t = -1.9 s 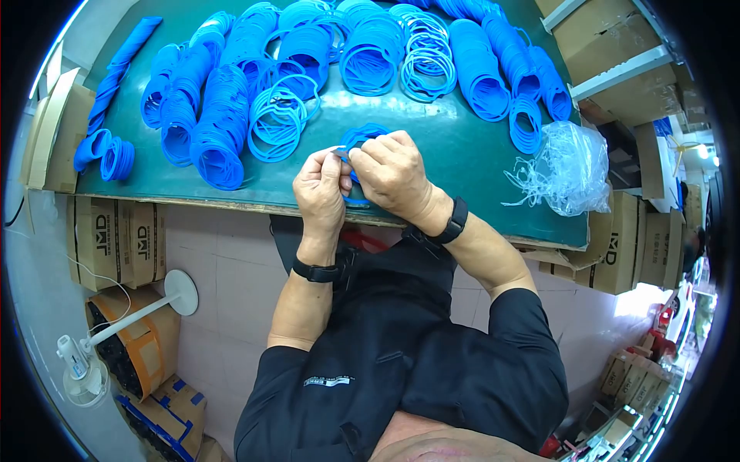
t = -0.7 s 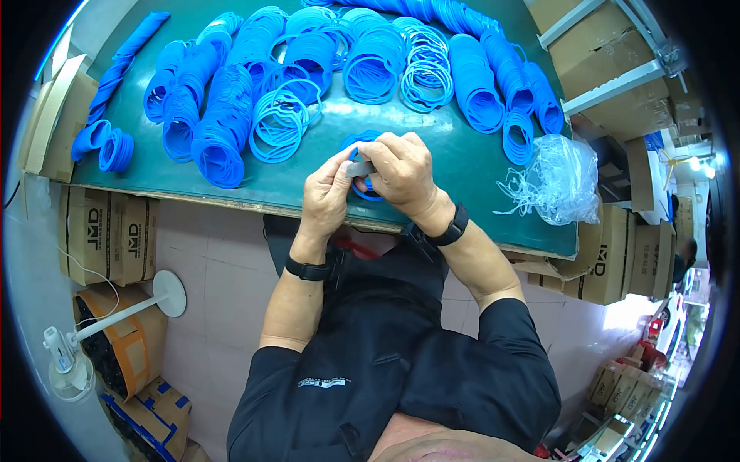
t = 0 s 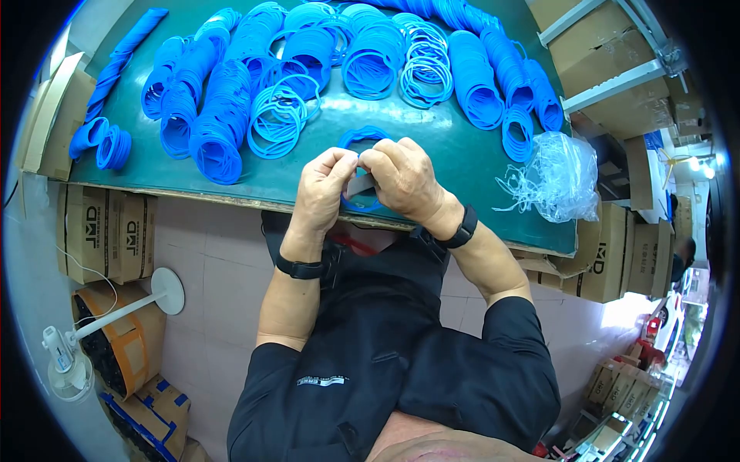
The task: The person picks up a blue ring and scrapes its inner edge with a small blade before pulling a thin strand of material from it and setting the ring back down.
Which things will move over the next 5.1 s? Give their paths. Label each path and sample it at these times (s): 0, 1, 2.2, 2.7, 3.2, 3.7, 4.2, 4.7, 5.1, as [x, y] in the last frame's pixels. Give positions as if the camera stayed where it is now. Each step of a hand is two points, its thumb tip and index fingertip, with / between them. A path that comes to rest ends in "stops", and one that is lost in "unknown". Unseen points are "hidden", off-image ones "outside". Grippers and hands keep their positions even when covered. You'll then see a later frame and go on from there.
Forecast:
small metal blade: [361, 184] [473, 254] [511, 183] [397, 82] [395, 71] [403, 136] [367, 133] [357, 144] [353, 145]
blue ring: [361, 185] [339, 148] [365, 154] hidden hidden hidden hidden hidden hidden
blue ring: hidden hidden hidden hidden [372, 82] [371, 158] [368, 159] [364, 167] [359, 169]
thin translucent strand: hidden [432, 220] [515, 188] hidden hidden hidden hidden hidden hidden
left hand: [350, 156]/[361, 162] [311, 131]/[316, 134] [347, 142]/[339, 132] [344, 141]/[340, 136] [342, 140]/[339, 137] [340, 148]/[347, 145] stops
right hand: [369, 167]/[368, 164] [473, 241]/[477, 236] [503, 193]/[507, 177] [387, 80]/[402, 82] [391, 77]/[399, 81] [387, 142]/[394, 137] [375, 142]/[381, 135] [365, 149]/[370, 149] [365, 152]/[371, 156]

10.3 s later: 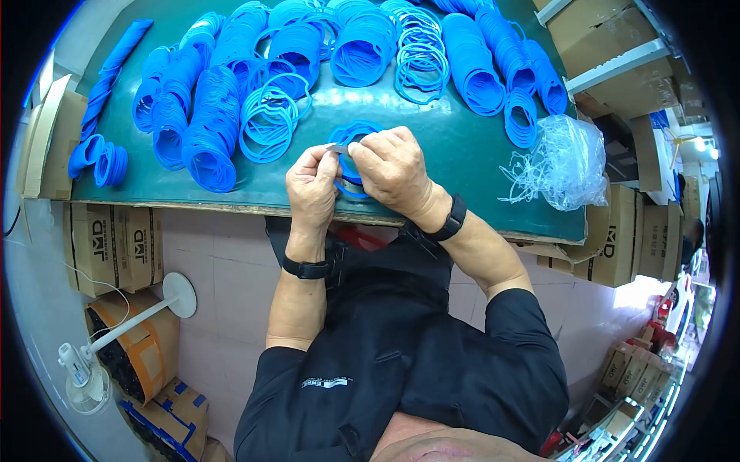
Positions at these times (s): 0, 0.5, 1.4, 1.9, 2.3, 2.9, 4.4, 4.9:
small metal blade: [341, 149] [340, 148] [342, 148] [347, 140] [346, 164] [358, 168] [409, 217] [476, 230]
blue ring: [354, 172] [353, 171] [354, 171] [356, 165] [357, 171] [359, 172] [329, 156] [355, 158]
thin translucent strand: hidden hidden hidden hidden hidden hidden [385, 182] [426, 199]
left hand: [331, 153]/[338, 151] [331, 153]/[338, 150] [329, 152]/[336, 148] [334, 150]/[342, 145] [345, 158]/[353, 145] [346, 158]/[354, 147] [299, 142]/[307, 141] [321, 142]/[328, 142]
right hand: [362, 159]/[355, 153] [360, 158]/[359, 157] [361, 159]/[360, 158] [360, 147]/[360, 145] [358, 153]/[359, 152] [359, 154]/[363, 151] [411, 206]/[413, 203] [470, 222]/[475, 221]

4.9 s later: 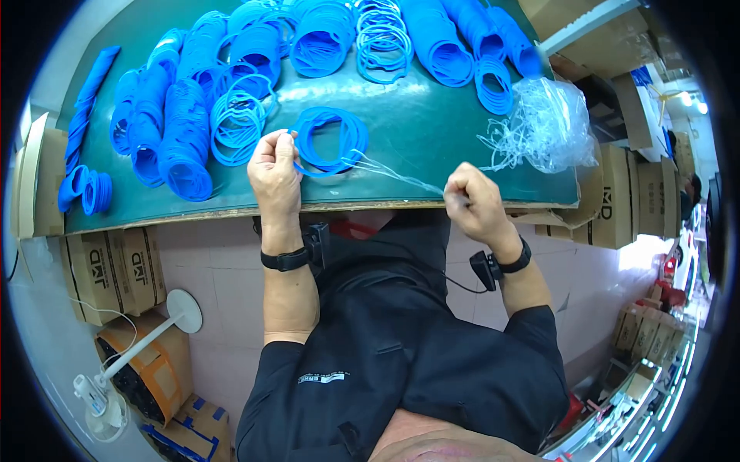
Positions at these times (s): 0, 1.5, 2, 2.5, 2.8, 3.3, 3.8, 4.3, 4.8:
small metal blade: [456, 201] [544, 115] [546, 127] [401, 134] [375, 129] [374, 147] [373, 142] [367, 137] [365, 138]
thin translucent strand: [399, 177] [493, 123] hidden hidden hidden hidden hidden hidden hidden
left hand: [286, 135]/[294, 134] [294, 141]/[298, 137] [294, 138]/[295, 134] [307, 133]/[296, 126] [313, 140]/[295, 125] [330, 151]/[311, 129] [324, 149]/[310, 132] [312, 134]/[311, 123] [310, 133]/[310, 126]
right hand: [449, 194]/[454, 192] [522, 107]/[522, 109] [542, 135]/[541, 122] [398, 145]/[395, 134] [372, 147]/[373, 128] [367, 177]/[368, 131] [365, 164]/[365, 132] [360, 156]/[363, 128] [362, 154]/[364, 129]

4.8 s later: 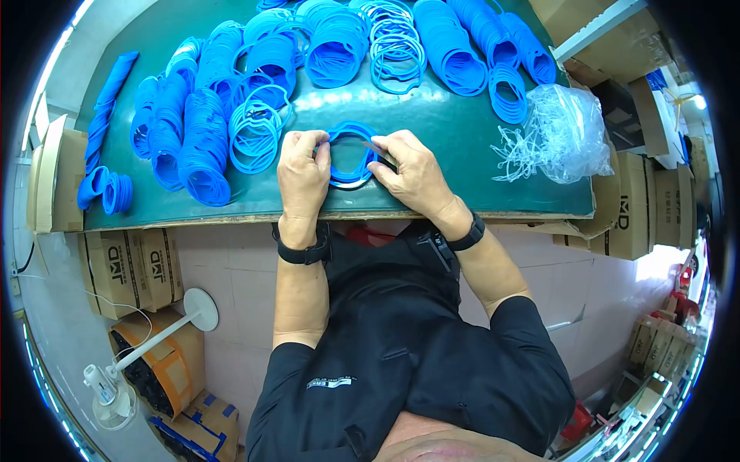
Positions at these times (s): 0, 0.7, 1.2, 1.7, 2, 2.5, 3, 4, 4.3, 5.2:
small metal blade: [378, 149] [377, 150] [375, 150] [375, 150] [374, 150] [376, 151] [375, 155] [346, 49] [353, 43] [358, 130]
blue ring: hidden hidden hidden hidden hidden hidden hidden [333, 66] [334, 64] [345, 173]
left hand: [324, 143]/[325, 137] [326, 145]/[324, 138] [321, 146]/[317, 140] [318, 143]/[314, 137] [322, 137]/[317, 132] [320, 142]/[309, 133] [321, 139]/[317, 122] [301, 140]/[306, 129] [301, 140]/[306, 130] [319, 156]/[325, 150]
right hand: [375, 165]/[376, 141] [376, 167]/[376, 141] [375, 167]/[376, 141] [376, 166]/[375, 142] [376, 166]/[376, 143] [373, 170]/[379, 140] [373, 176]/[375, 140] [346, 56]/[362, 51] [349, 53]/[365, 51] [344, 146]/[351, 136]

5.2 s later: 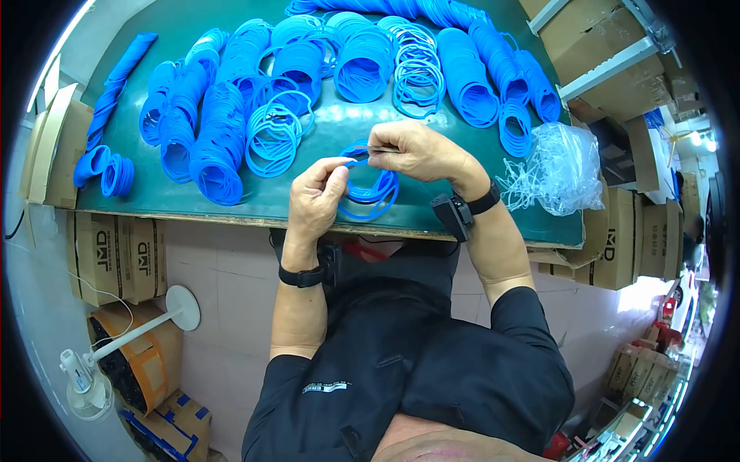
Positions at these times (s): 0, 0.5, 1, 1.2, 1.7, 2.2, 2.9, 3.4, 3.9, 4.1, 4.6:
small metal blade: [384, 149] [357, 136] [344, 151] [339, 160] [334, 161] [333, 160] [346, 155] [344, 172] [352, 173] [354, 181] [445, 198]
blue ring: [367, 188] [356, 167] [356, 177] [353, 181] [350, 182] [350, 183] [356, 176] [359, 180] [361, 184] [361, 190] [327, 162]
left hand: [343, 169]/[349, 164] [331, 163]/[332, 158] [338, 164]/[342, 157] [334, 164]/[340, 158] [329, 166]/[335, 160] [326, 165]/[334, 161] [333, 165]/[339, 159] [342, 172]/[351, 156] [339, 169]/[352, 162] [340, 169]/[352, 173] [295, 154]/[305, 157]
right hand: [370, 163]/[375, 154] [365, 147]/[369, 139] [352, 159]/[360, 158] [350, 167]/[355, 166] [350, 168]/[358, 172] [351, 171]/[356, 172] [355, 159]/[353, 154] [357, 167]/[355, 164] [361, 170]/[361, 163] [362, 176]/[361, 170] [434, 193]/[439, 192]

